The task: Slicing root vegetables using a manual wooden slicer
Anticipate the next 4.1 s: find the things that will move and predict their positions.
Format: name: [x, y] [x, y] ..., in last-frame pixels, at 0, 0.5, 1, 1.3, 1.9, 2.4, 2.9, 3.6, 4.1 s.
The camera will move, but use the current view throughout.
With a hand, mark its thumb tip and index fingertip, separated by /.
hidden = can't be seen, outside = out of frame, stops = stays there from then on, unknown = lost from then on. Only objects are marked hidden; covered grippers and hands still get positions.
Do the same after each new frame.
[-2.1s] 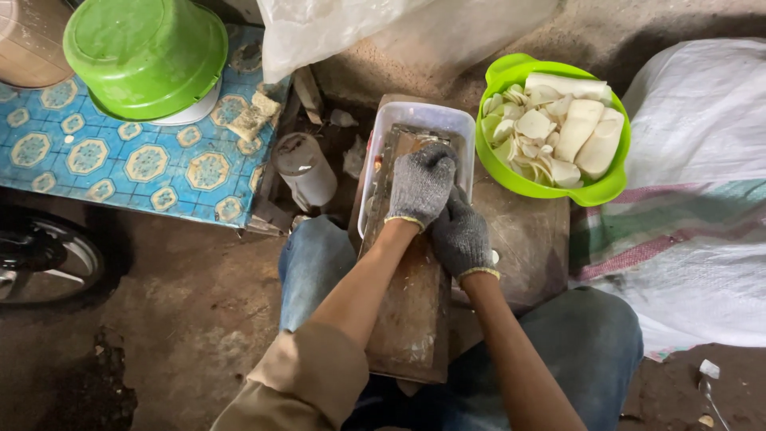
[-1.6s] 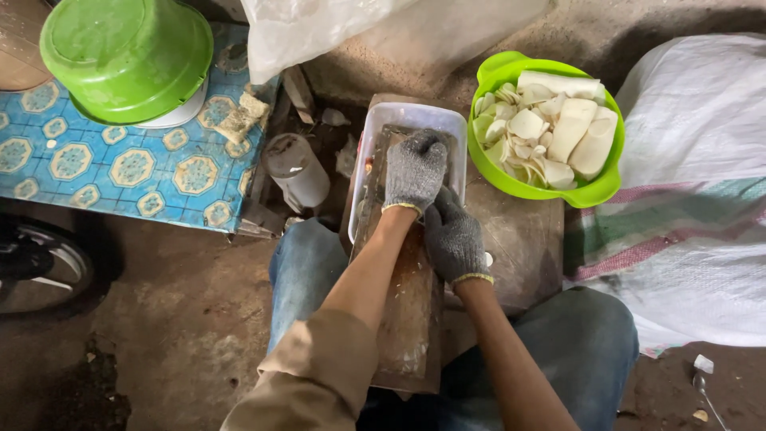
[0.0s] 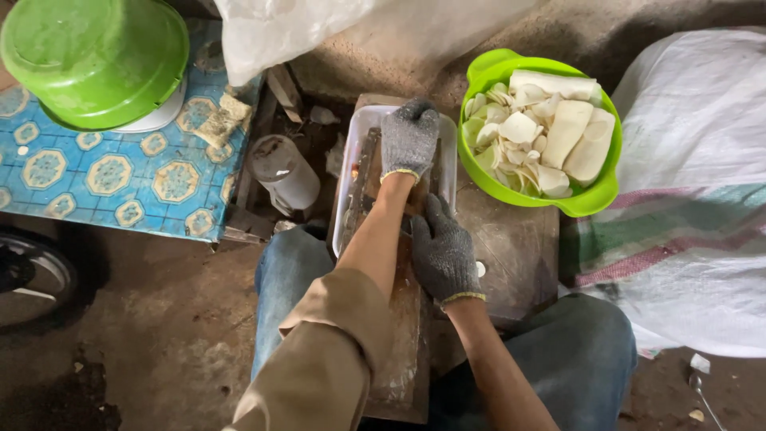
peeled white cassava piece: [418, 116] [419, 113] [418, 139] [419, 150] [410, 188] [403, 240] [397, 255] [406, 204] [407, 175]
left hand: [428, 112]/[437, 114] [431, 109]/[439, 110] [429, 139]/[436, 140] [433, 152]/[440, 151] [426, 192]/[434, 194] [422, 244]/[434, 243] [415, 261]/[431, 261] [422, 209]/[432, 213] [426, 176]/[431, 179]
right hand: [413, 219]/[425, 197] [413, 221]/[424, 200] [409, 220]/[416, 209] [408, 220]/[414, 210] [413, 228]/[415, 232] [409, 235]/[413, 240] [411, 242]/[411, 239] [410, 232]/[415, 235] [405, 224]/[409, 216]

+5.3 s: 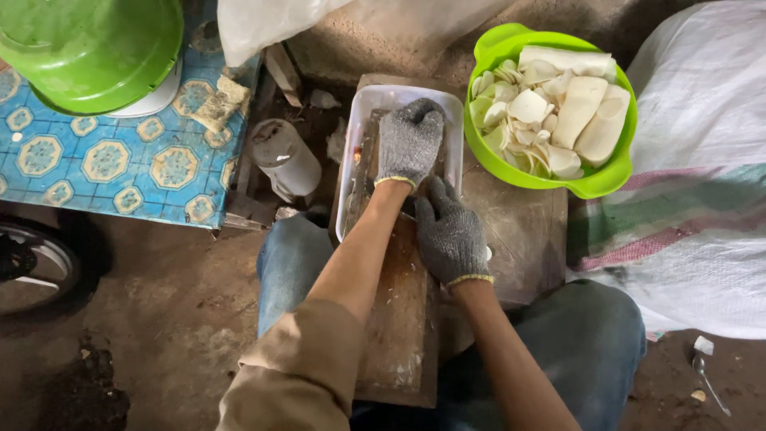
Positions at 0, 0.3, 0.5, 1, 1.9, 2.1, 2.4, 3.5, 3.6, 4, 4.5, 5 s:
peeled white cassava piece: [420, 116] [424, 102] [423, 104] [428, 97] [423, 126] [420, 135] [418, 148] [409, 221] [412, 215] [422, 186] [422, 160] [421, 146]
left hand: [434, 116]/[443, 118] [438, 105]/[443, 107] [438, 102]/[442, 107] [439, 97]/[449, 96] [439, 125]/[445, 127] [439, 134]/[443, 135] [438, 147]/[440, 149] [428, 225]/[443, 223] [431, 218]/[447, 218] [440, 192]/[451, 193] [443, 161]/[447, 165] [444, 145]/[447, 145]
right hand: [414, 203]/[426, 181] [420, 198]/[430, 175] [420, 198]/[432, 176] [433, 200]/[436, 176] [421, 201]/[426, 184] [415, 202]/[421, 191] [418, 205]/[421, 201] [414, 212]/[422, 219] [415, 211]/[425, 217] [420, 218]/[430, 215] [421, 204]/[426, 209] [422, 204]/[426, 202]

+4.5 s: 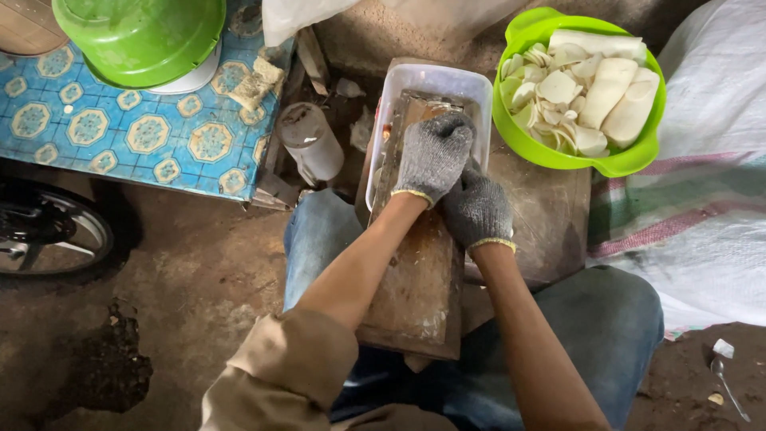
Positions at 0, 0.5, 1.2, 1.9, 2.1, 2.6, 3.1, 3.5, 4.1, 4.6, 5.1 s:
peeled white cassava piece: [448, 131] [447, 119] [449, 104] [451, 91] [450, 92] [451, 86] [452, 79] [451, 85] [452, 100] [450, 115] [444, 127]
left hand: [467, 131]/[471, 136] [468, 118]/[470, 120] [466, 105]/[470, 106] [464, 94]/[464, 97] [463, 94]/[463, 98] [463, 87]/[465, 88] [463, 81]/[467, 82] [463, 87]/[462, 91] [465, 101]/[469, 97] [469, 115]/[471, 112] [461, 127]/[465, 129]
right hand: [445, 170]/[449, 179] [447, 169]/[449, 172] [443, 169]/[449, 154] [447, 173]/[452, 155] [446, 175]/[453, 154] [446, 175]/[454, 154] [446, 176]/[456, 156] [447, 177]/[452, 157] [448, 176]/[447, 154] [443, 173]/[445, 172] [441, 176]/[442, 176]

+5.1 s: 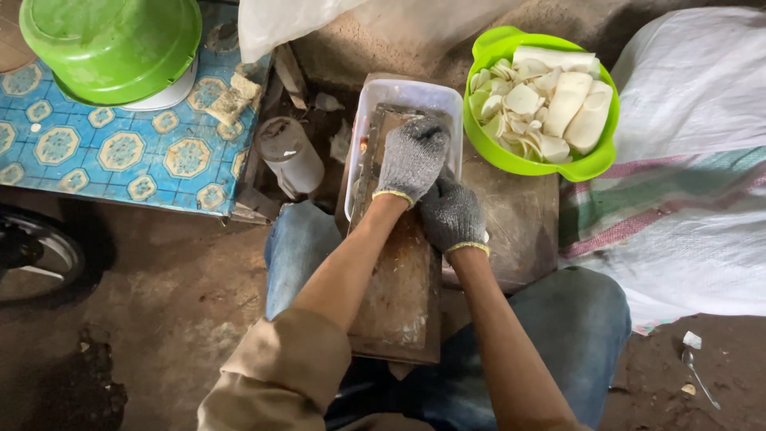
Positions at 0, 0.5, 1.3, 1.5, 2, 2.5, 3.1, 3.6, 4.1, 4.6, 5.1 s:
peeled white cassava piece: [426, 135] [423, 153] [409, 187] [404, 186] [405, 181] [403, 165] [408, 154] [414, 135] [419, 121] [417, 113] [423, 107]
left hand: [443, 134]/[447, 137] [441, 153]/[448, 153] [432, 188]/[427, 194] [429, 190]/[416, 197] [429, 189]/[419, 186] [427, 169]/[420, 164] [432, 152]/[428, 146] [433, 138]/[425, 134] [435, 126]/[432, 117] [438, 113]/[431, 107] [441, 108]/[434, 106]
right hand: [425, 182]/[426, 182] [427, 182]/[428, 186] [427, 190]/[432, 183] [430, 185]/[433, 171] [431, 186]/[435, 171] [432, 184]/[437, 167] [427, 181]/[430, 178] [431, 181]/[434, 175] [432, 183]/[441, 170] stops

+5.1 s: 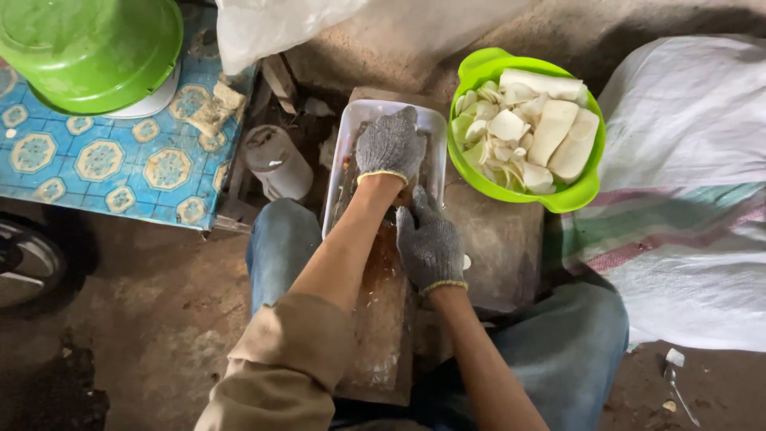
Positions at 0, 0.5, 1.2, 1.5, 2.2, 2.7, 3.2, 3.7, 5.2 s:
peeled white cassava piece: [396, 129] [394, 122] [395, 133] [390, 134] [380, 168] [376, 181] [375, 202] [369, 231] [374, 222]
left hand: [415, 132]/[408, 128] [409, 128]/[405, 120] [410, 142]/[407, 136] [411, 144]/[406, 137] [408, 163]/[400, 162] [397, 180]/[395, 174] [398, 207]/[394, 199] [392, 227]/[385, 233] [402, 220]/[390, 220]
right hand: [399, 211]/[414, 193] [405, 210]/[415, 191] [404, 212]/[414, 193] [403, 213]/[414, 193] [399, 215]/[406, 206] [402, 218]/[402, 222] [397, 217]/[403, 204] [395, 221]/[408, 201] [402, 214]/[408, 200]

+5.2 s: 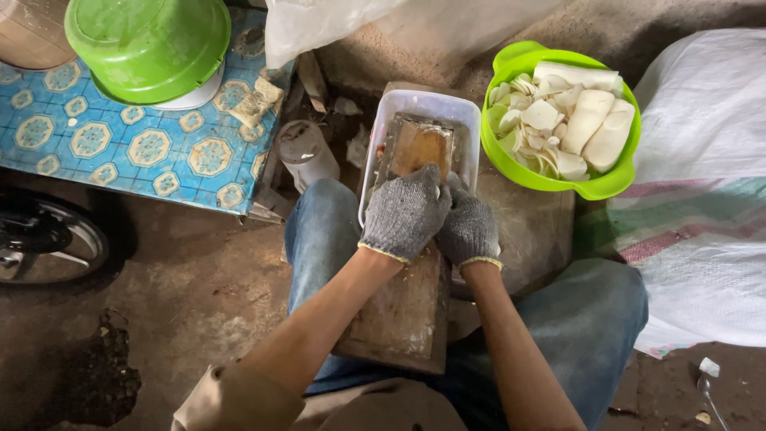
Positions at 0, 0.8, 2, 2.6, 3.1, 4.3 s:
peeled white cassava piece: [415, 192] [421, 167] [430, 120] [430, 124] [428, 133] [426, 184]
left hand: [443, 189]/[430, 191] [444, 167]/[433, 169] [454, 121]/[441, 115] [454, 130]/[445, 137] [447, 142]/[441, 150] [442, 187]/[438, 199]

